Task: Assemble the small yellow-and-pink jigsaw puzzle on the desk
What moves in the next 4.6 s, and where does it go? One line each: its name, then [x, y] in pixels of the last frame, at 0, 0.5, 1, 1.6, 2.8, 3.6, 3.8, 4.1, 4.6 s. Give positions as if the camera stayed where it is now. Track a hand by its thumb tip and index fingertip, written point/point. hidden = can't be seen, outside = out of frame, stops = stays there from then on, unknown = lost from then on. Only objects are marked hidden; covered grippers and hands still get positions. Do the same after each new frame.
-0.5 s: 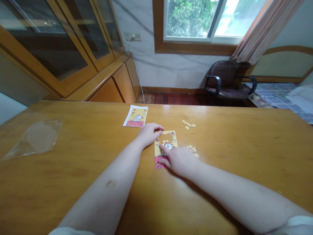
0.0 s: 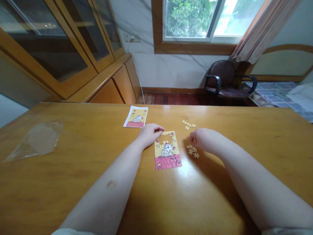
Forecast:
small yellow puzzle piece: hidden hidden hidden [183, 152] [175, 149] [171, 144] [170, 142] stops
right hand: [197, 143]/[193, 144] [194, 144]/[190, 144] [199, 158]/[198, 153] [194, 162]/[190, 164] [175, 167]/[174, 149] [172, 161]/[172, 145] [172, 159]/[171, 144] [172, 156]/[172, 143] [172, 155]/[172, 142]

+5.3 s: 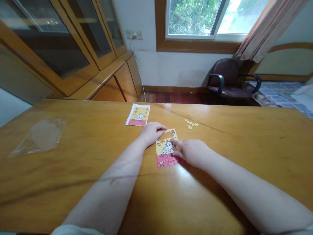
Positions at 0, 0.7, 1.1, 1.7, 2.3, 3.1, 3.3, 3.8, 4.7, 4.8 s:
small yellow puzzle piece: [190, 142] [190, 142] [190, 142] [190, 142] [189, 144] [173, 145] [176, 145] [174, 149] [166, 141] [165, 141]
right hand: [173, 152]/[172, 140] [173, 156]/[173, 143] [184, 145]/[182, 136] [201, 150]/[194, 147] [195, 151]/[194, 152] [174, 149]/[174, 146] [177, 148]/[176, 146] [176, 151]/[178, 154] [170, 150]/[168, 145] [169, 150]/[168, 144]

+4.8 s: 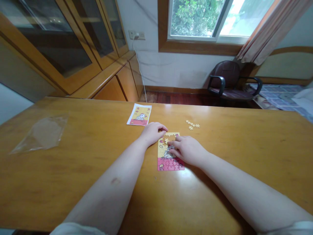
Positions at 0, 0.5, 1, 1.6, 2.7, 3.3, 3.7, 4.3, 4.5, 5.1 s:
small yellow puzzle piece: [167, 141] [166, 139] [166, 138] [165, 135] stops
right hand: [170, 151]/[169, 145] [165, 150]/[167, 143] [171, 141]/[170, 139] [167, 140]/[165, 137] [168, 141]/[165, 137] [168, 142]/[165, 138] [168, 141]/[166, 139] [170, 139]/[171, 138] [170, 139]/[169, 137] [169, 140]/[168, 139]

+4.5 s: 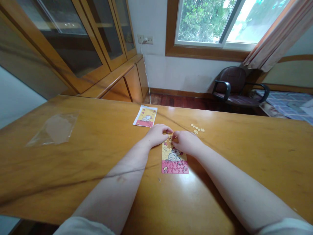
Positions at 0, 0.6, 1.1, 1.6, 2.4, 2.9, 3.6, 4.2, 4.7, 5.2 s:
right hand: [174, 141]/[173, 140] [173, 143]/[172, 141] [173, 143]/[172, 141] [175, 139]/[174, 137] [175, 143]/[171, 142] [175, 143]/[171, 142] [174, 143]/[171, 142] [174, 143]/[171, 143] [177, 138]/[174, 137] [169, 169]/[168, 149]

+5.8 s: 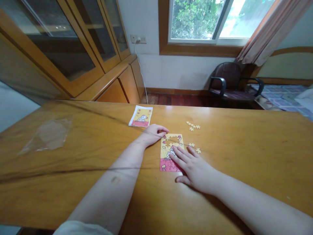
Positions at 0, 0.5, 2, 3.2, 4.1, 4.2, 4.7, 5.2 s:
small yellow puzzle piece: [192, 145] [191, 145] [169, 143] [170, 142] [168, 145] [168, 145] [170, 143] [173, 139]
right hand: [175, 183]/[170, 156] [193, 145]/[192, 143] [171, 142]/[169, 144] [172, 140]/[171, 142] [170, 148]/[167, 146] [170, 147]/[168, 146] [172, 143]/[171, 144] [179, 138]/[176, 139]

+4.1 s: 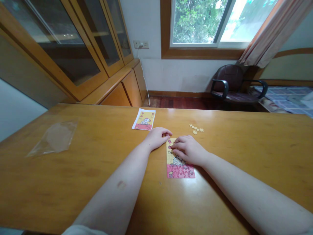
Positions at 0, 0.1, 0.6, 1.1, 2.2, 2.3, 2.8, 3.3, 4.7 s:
small yellow puzzle piece: [172, 148] [172, 148] [174, 146] [177, 142] hidden hidden hidden hidden hidden
small yellow puzzle piece: hidden hidden hidden hidden [192, 148] [186, 151] [174, 149] [177, 151] [173, 150]
right hand: [173, 151]/[171, 150] [173, 151]/[171, 150] [175, 146]/[174, 147] [182, 141]/[180, 143] [200, 155]/[196, 157] [192, 154]/[187, 156] [178, 154]/[174, 151] [179, 158]/[181, 160] [174, 160]/[173, 153]

